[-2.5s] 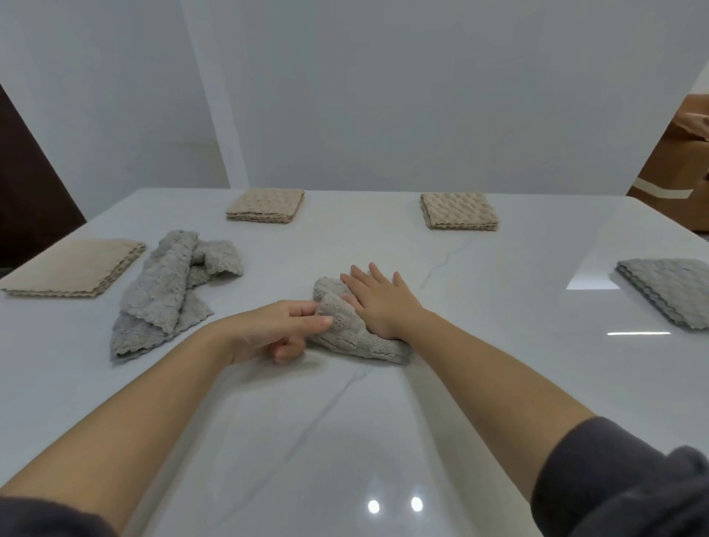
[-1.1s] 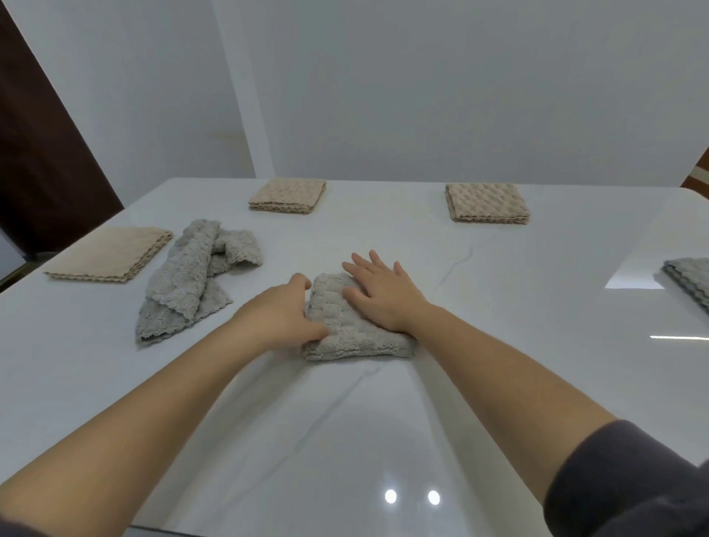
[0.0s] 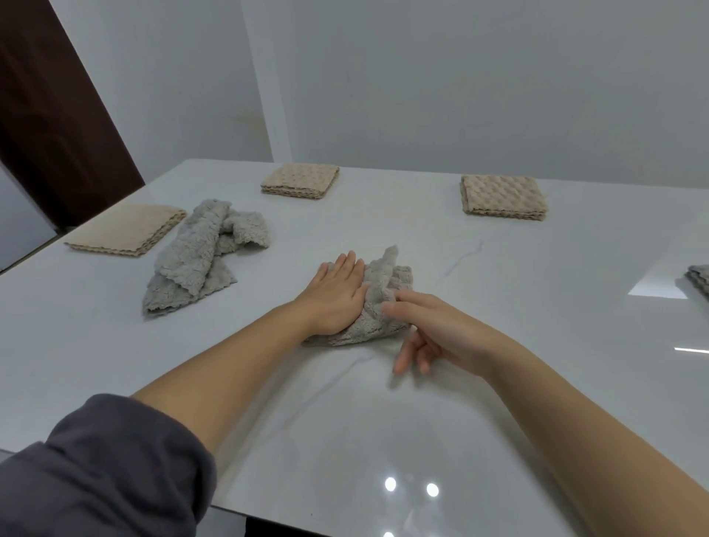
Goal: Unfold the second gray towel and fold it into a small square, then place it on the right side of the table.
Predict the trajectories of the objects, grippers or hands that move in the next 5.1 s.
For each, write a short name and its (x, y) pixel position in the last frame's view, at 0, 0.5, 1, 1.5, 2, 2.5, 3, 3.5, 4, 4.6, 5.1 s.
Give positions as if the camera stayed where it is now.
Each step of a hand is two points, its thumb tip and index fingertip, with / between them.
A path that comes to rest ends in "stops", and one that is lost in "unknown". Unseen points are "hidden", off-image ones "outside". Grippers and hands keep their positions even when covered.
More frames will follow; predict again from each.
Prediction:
gray textured towel: (363, 304) (363, 305) (362, 305) (365, 305) (367, 304) (366, 303) (366, 306) (367, 304) (368, 305) (356, 331) (358, 329)
left hand: (363, 282)/(359, 257) (366, 282)/(360, 258) (368, 283)/(360, 258) (369, 287)/(360, 258) (369, 287)/(360, 257) (366, 283)/(356, 252) (357, 290)/(350, 260) (358, 288)/(351, 260) (358, 287)/(351, 259) (306, 289)/(304, 247) (345, 322)/(327, 284)
right hand: (380, 305)/(371, 310) (383, 319)/(378, 289) (393, 324)/(386, 297) (385, 331)/(376, 313) (393, 320)/(392, 302) (431, 272)/(423, 260) (374, 287)/(386, 258) (373, 288)/(387, 261) (373, 287)/(386, 261) (397, 287)/(401, 295) (363, 315)/(374, 279)

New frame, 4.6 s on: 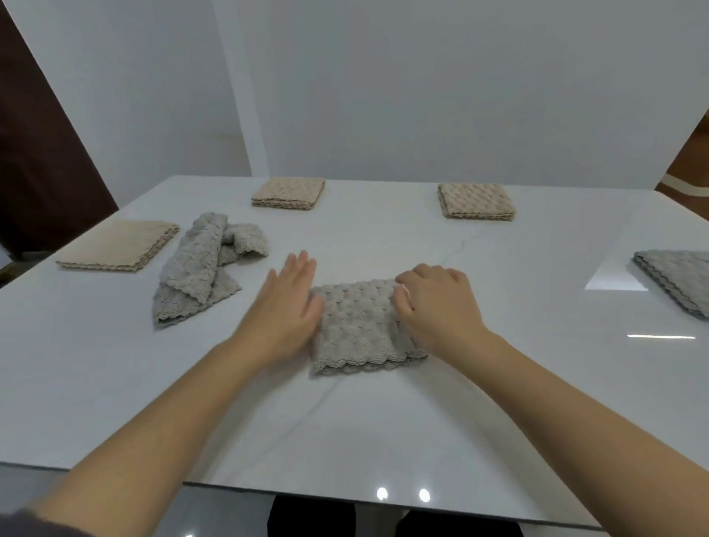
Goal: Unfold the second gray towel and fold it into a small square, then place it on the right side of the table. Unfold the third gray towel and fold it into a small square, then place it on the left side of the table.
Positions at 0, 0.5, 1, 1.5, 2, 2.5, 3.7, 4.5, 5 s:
gray textured towel: (364, 324) (364, 324) (410, 355) (453, 379) (560, 398) (584, 410) hidden (578, 395) (578, 395)
gray textured towel: (203, 264) (203, 264) (203, 264) (203, 264) (203, 264) (203, 264) (220, 268) (348, 188) (361, 228)
left hand: (317, 289)/(311, 251) (353, 318)/(331, 285) (391, 349)/(370, 309) (413, 378)/(394, 330) (516, 393)/(489, 339) (531, 404)/(511, 349) (207, 235)/(197, 249) (229, 80)/(246, 87) (285, 228)/(280, 230)
right hand: (401, 281)/(402, 289) (369, 310)/(375, 278) (422, 337)/(419, 300) (431, 359)/(430, 316) (540, 383)/(524, 329) (565, 398)/(541, 338) (276, 269)/(282, 259) (394, 111)/(412, 112) (416, 239)/(431, 235)

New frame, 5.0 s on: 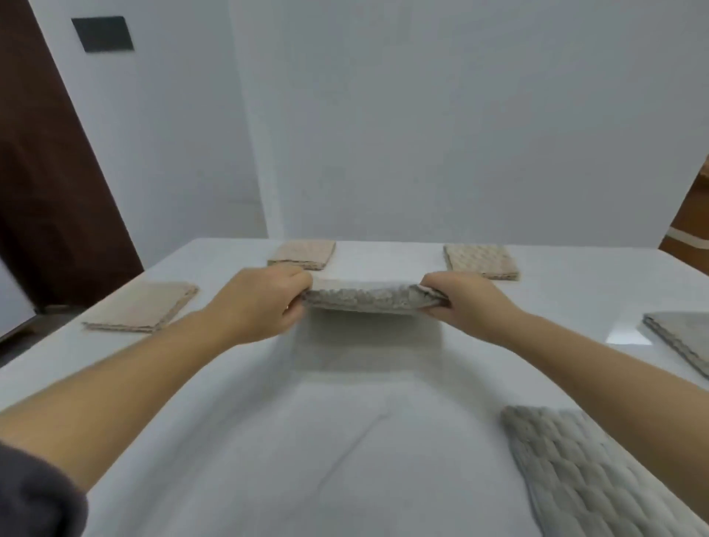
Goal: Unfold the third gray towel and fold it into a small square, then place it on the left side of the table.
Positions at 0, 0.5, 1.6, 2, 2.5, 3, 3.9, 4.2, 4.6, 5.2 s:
gray textured towel: (368, 296) (362, 378) (359, 376) (360, 376) (357, 375) (356, 379) (356, 373) (357, 346) (359, 333) (361, 332)
left hand: (298, 297)/(293, 299) (290, 432)/(284, 429) (350, 328)/(349, 307) (324, 322)/(314, 304) (339, 351)/(325, 321) (324, 386)/(310, 351) (275, 402)/(272, 402) (282, 323)/(284, 329) (293, 303)/(294, 312) (325, 300)/(322, 272)
right hand: (421, 306)/(435, 303) (456, 433)/(456, 428) (365, 329)/(367, 309) (389, 322)/(396, 303) (373, 343)/(380, 314) (389, 384)/(394, 350) (452, 390)/(455, 395) (434, 322)/(439, 333) (423, 307)/(420, 308) (396, 302)/(397, 277)

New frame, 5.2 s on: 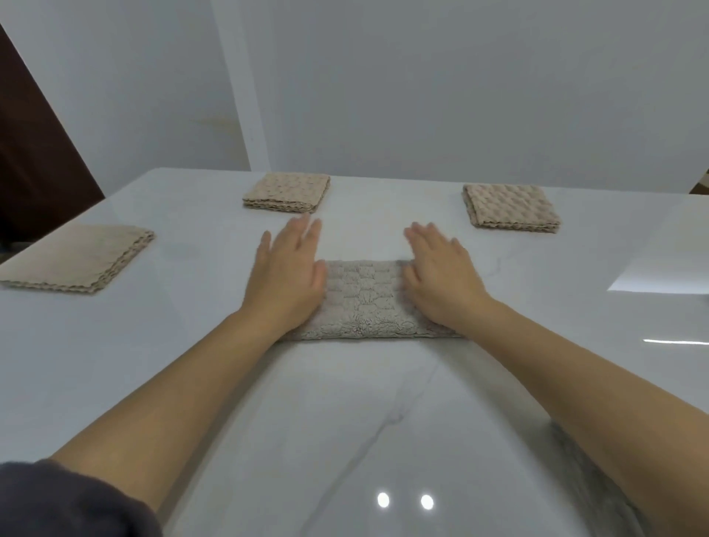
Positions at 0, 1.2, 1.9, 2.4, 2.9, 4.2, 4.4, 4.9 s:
gray textured towel: (362, 299) (364, 333) (367, 318) (378, 297) (364, 323) (362, 325) (358, 327) (365, 324)
left hand: (316, 255)/(311, 216) (275, 291)/(271, 292) (260, 259)/(255, 280) (252, 241)/(257, 270) (273, 271)/(258, 289) (293, 309)/(280, 277) (292, 311)/(278, 278) (289, 308)/(272, 277)
right hand: (410, 259)/(410, 225) (442, 297)/(448, 285) (468, 259)/(480, 283) (497, 232)/(500, 259) (449, 274)/(466, 281) (327, 312)/(336, 275) (348, 315)/(355, 278) (433, 308)/(447, 278)

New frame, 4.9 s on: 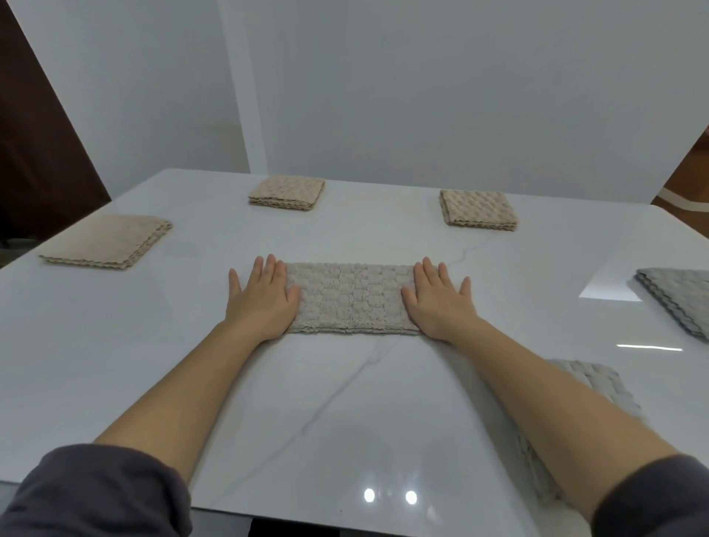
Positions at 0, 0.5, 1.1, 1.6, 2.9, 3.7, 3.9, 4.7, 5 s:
gray textured towel: (352, 298) (358, 299) (349, 298) (352, 298) (347, 297) (353, 295) (326, 295) (363, 288) (378, 291)
left hand: (290, 282)/(276, 258) (349, 287)/(335, 261) (325, 273)/(322, 242) (314, 284)/(307, 260) (287, 287)/(276, 264) (280, 279)/(268, 286) (245, 281)/(236, 290) (351, 261)/(347, 247) (375, 277)/(370, 244)
right hand: (407, 285)/(420, 263) (407, 286)/(420, 263) (354, 279)/(358, 250) (379, 289)/(383, 263) (406, 291)/(415, 265) (351, 289)/(365, 263) (323, 289)/(339, 263) (397, 245)/(351, 259) (392, 261)/(379, 269)

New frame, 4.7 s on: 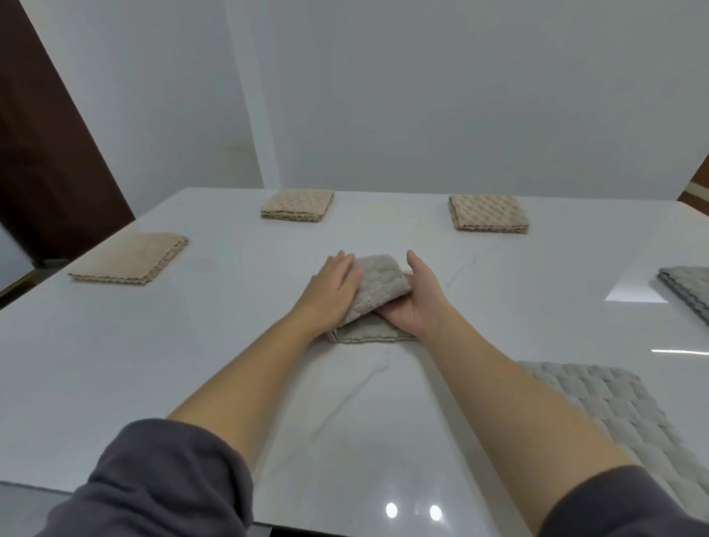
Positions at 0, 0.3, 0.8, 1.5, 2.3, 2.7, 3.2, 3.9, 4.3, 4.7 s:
gray textured towel: (371, 296) (386, 299) (386, 303) (389, 307) (354, 307) (362, 310) (364, 307) (355, 304) (356, 305) (361, 306)
left hand: (358, 270)/(354, 256) (382, 284)/(376, 253) (369, 258)/(361, 242) (350, 295)/(343, 296) (323, 315)/(298, 315) (366, 277)/(358, 251) (365, 288)/(355, 265) (369, 284)/(357, 267) (369, 289)/(356, 266) (372, 292)/(356, 265)
right hand: (403, 252)/(358, 268) (399, 268)/(387, 277) (409, 273)/(416, 249) (400, 282)/(408, 273) (354, 277)/(353, 266) (410, 253)/(409, 255) (389, 304)/(387, 321) (375, 316)/(377, 334) (374, 322)/(375, 344) (389, 323)/(389, 343)

